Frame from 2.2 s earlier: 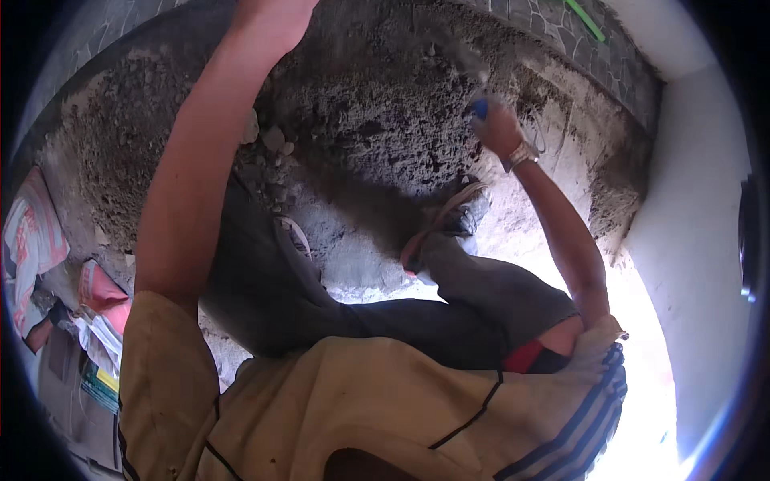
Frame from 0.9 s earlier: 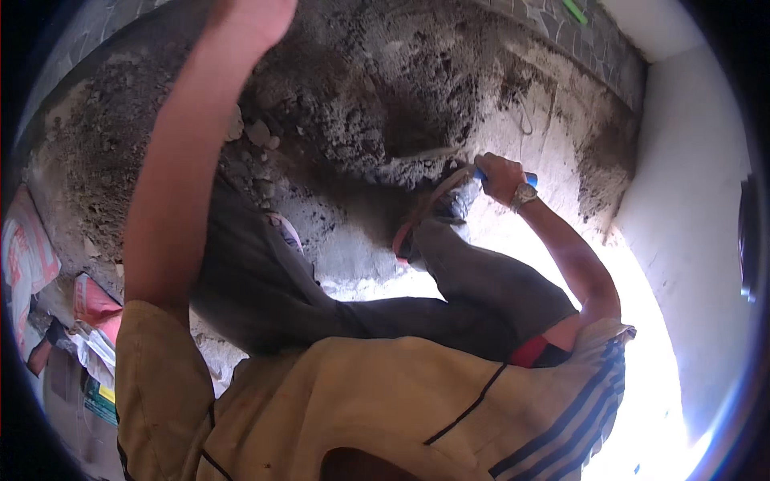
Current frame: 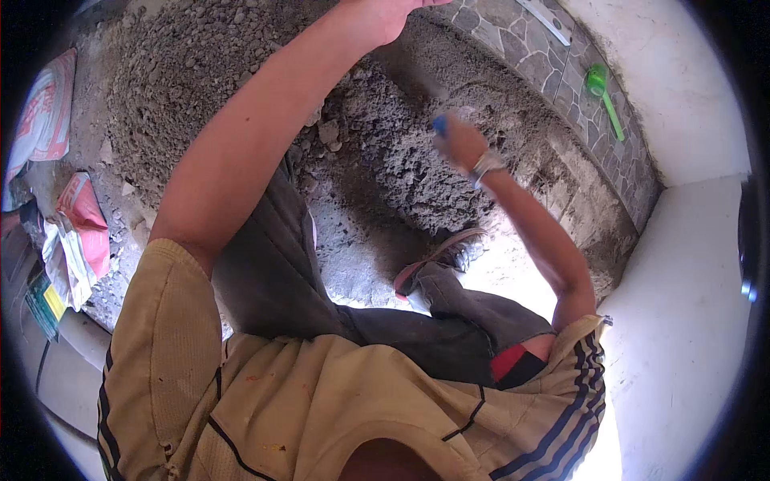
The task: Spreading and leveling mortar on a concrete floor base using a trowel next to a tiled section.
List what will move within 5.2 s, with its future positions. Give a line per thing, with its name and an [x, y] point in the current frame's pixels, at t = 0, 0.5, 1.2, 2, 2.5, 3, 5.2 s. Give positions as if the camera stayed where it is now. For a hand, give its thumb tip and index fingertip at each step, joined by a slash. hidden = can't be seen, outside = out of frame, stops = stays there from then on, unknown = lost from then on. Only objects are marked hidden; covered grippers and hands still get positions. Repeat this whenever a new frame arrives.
blue-handled trowel: [431, 96] [410, 163] [428, 227] [492, 227] [528, 210] [513, 214] [466, 235]
left hand: outside outside [515, 16]/[523, 34] [525, 39]/[534, 52] [536, 59]/[545, 74] [515, 36]/[525, 52] [428, 302]/[441, 300]
right hand: [432, 140]/[440, 127] [419, 205]/[430, 187] [447, 255]/[455, 247] [496, 254]/[502, 248] [500, 211]/[508, 216] [484, 221]/[492, 224] [422, 248]/[427, 246]

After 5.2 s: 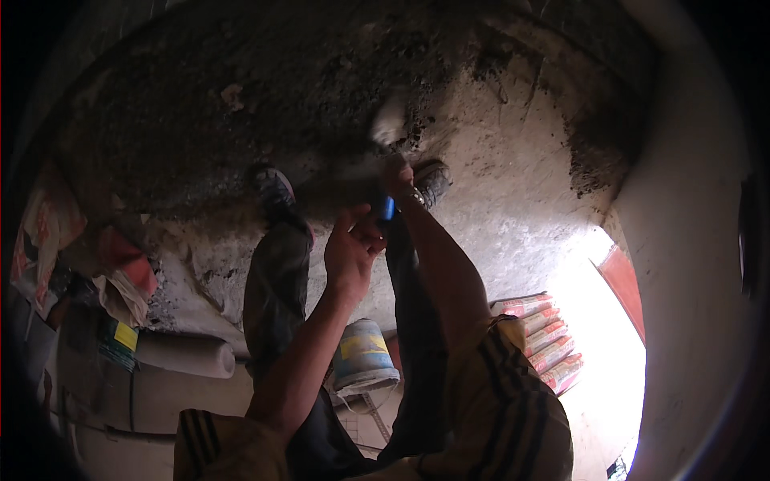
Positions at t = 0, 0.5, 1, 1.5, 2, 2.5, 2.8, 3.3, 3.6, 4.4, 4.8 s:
blue-handled trowel: [389, 147] [378, 62] [379, 112] [478, 138] [479, 123] [440, 145] [454, 126] [473, 140] [439, 104] [210, 194] [273, 149]
left hand: [321, 222]/[338, 216] [290, 226]/[309, 220] [325, 221]/[340, 218] [241, 340]/[234, 324] [313, 384]/[275, 355] [298, 385]/[262, 354] [309, 380]/[276, 352] [292, 379]/[259, 351] [301, 373]/[272, 346] [254, 200]/[253, 203] [311, 166]/[303, 164]
right hand: [351, 173]/[357, 169] [349, 81]/[356, 74] [345, 142]/[350, 135] [455, 142]/[471, 134] [430, 143]/[446, 134] [432, 166]/[422, 162] [458, 118]/[442, 132] [446, 157]/[447, 165] [442, 123]/[445, 129] [498, 58]/[502, 59] outside

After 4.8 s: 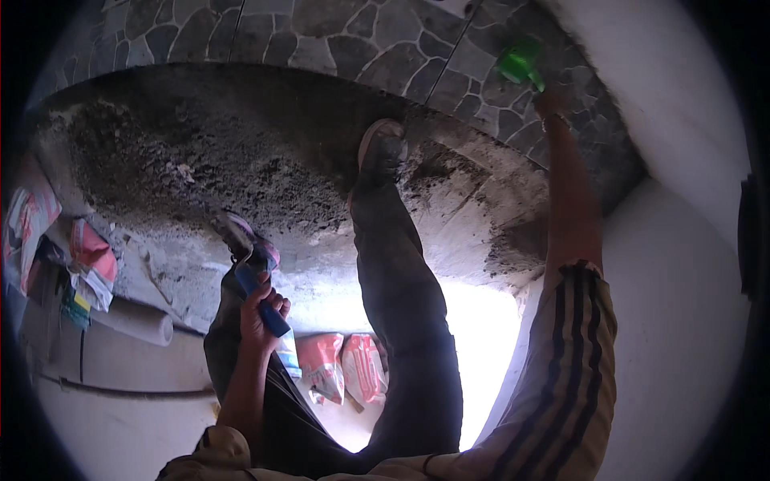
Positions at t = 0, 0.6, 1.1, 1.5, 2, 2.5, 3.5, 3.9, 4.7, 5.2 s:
blue-handled trowel: [243, 262] [251, 272] [209, 324] [218, 380] [288, 408] [213, 424] [107, 373] [44, 355] [53, 318] [49, 326]
green mallet: [529, 72] outside [463, 10] [545, 156] [184, 315] [110, 296] [108, 328] [128, 345] [115, 362] [119, 375]
white spirit level: outside outside outside [313, 38] [131, 214] [100, 249] [91, 311] [106, 331] [92, 336] [99, 354]
left hand: [267, 289]/[263, 278] [288, 298]/[286, 282] [235, 344]/[237, 328] [237, 397]/[238, 387] [307, 425]/[306, 417] [228, 438]/[227, 429] [118, 382]/[120, 383] [48, 357]/[51, 362] unknown
right hand: [537, 97]/[543, 91] outside [454, 33]/outside [446, 266]/[495, 221] [160, 386]/[128, 353] [102, 355]/[82, 322] [108, 365]/[106, 355] [113, 365]/[117, 356] [97, 372]/[102, 365] [107, 385]/[112, 382]

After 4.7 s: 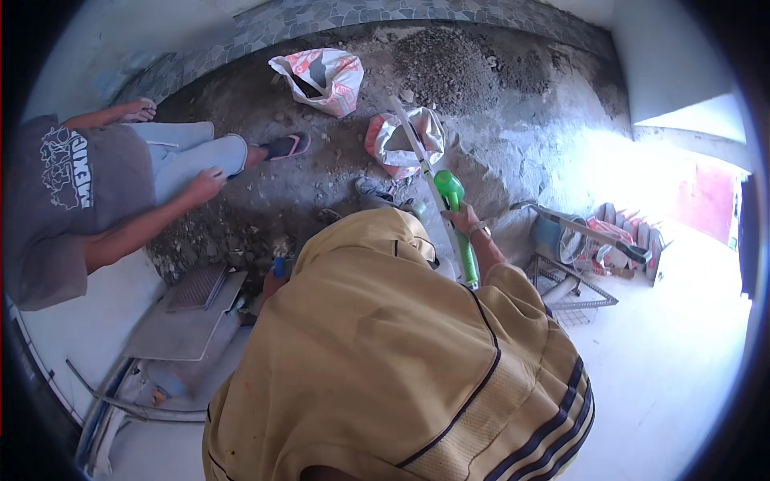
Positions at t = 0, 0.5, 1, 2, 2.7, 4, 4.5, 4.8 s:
blue-handled trowel: [280, 255] [277, 249] [284, 256] hidden [275, 163] outside outside outside
green mallet: [458, 216] [442, 274] [447, 293] [469, 233] [472, 190] [308, 25] [296, 8] outside
white spirit level: [431, 180] [426, 223] [439, 252] [456, 207] [456, 150] [282, 35] [262, 31] [262, 31]
left hand: [123, 139]/[125, 139] [280, 265]/[277, 255] [297, 235]/[295, 223] [297, 257]/[288, 246] [283, 192]/[277, 184] outside outside outside
right hand: [442, 215]/[447, 210] [429, 282]/[436, 278] [431, 301]/[435, 300] [462, 227]/[460, 231] [459, 192]/[462, 199] [315, 26]/[312, 22] [292, 12]/[293, 7] outside

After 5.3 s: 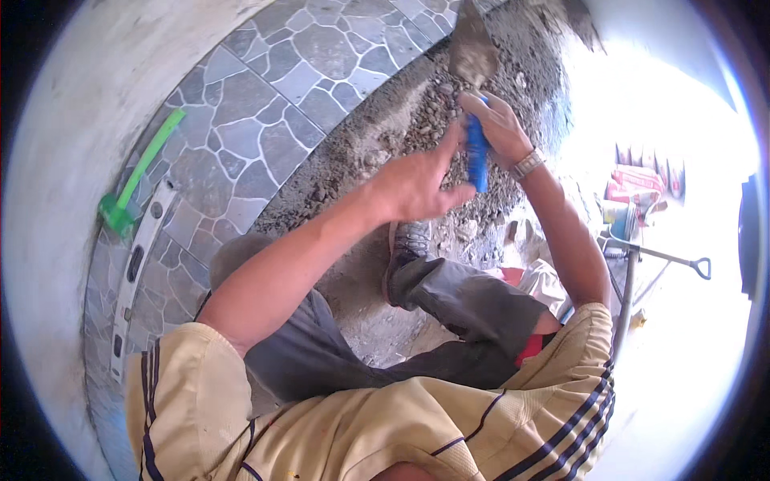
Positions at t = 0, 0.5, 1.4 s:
blue-handled trowel: [474, 84] [423, 126] [423, 100]
left hand: [458, 189]/[448, 127] [392, 249]/[388, 228] [386, 220]/[379, 205]
right hand: [466, 108]/[460, 105] [424, 131]/[434, 122] [437, 121]/[451, 120]

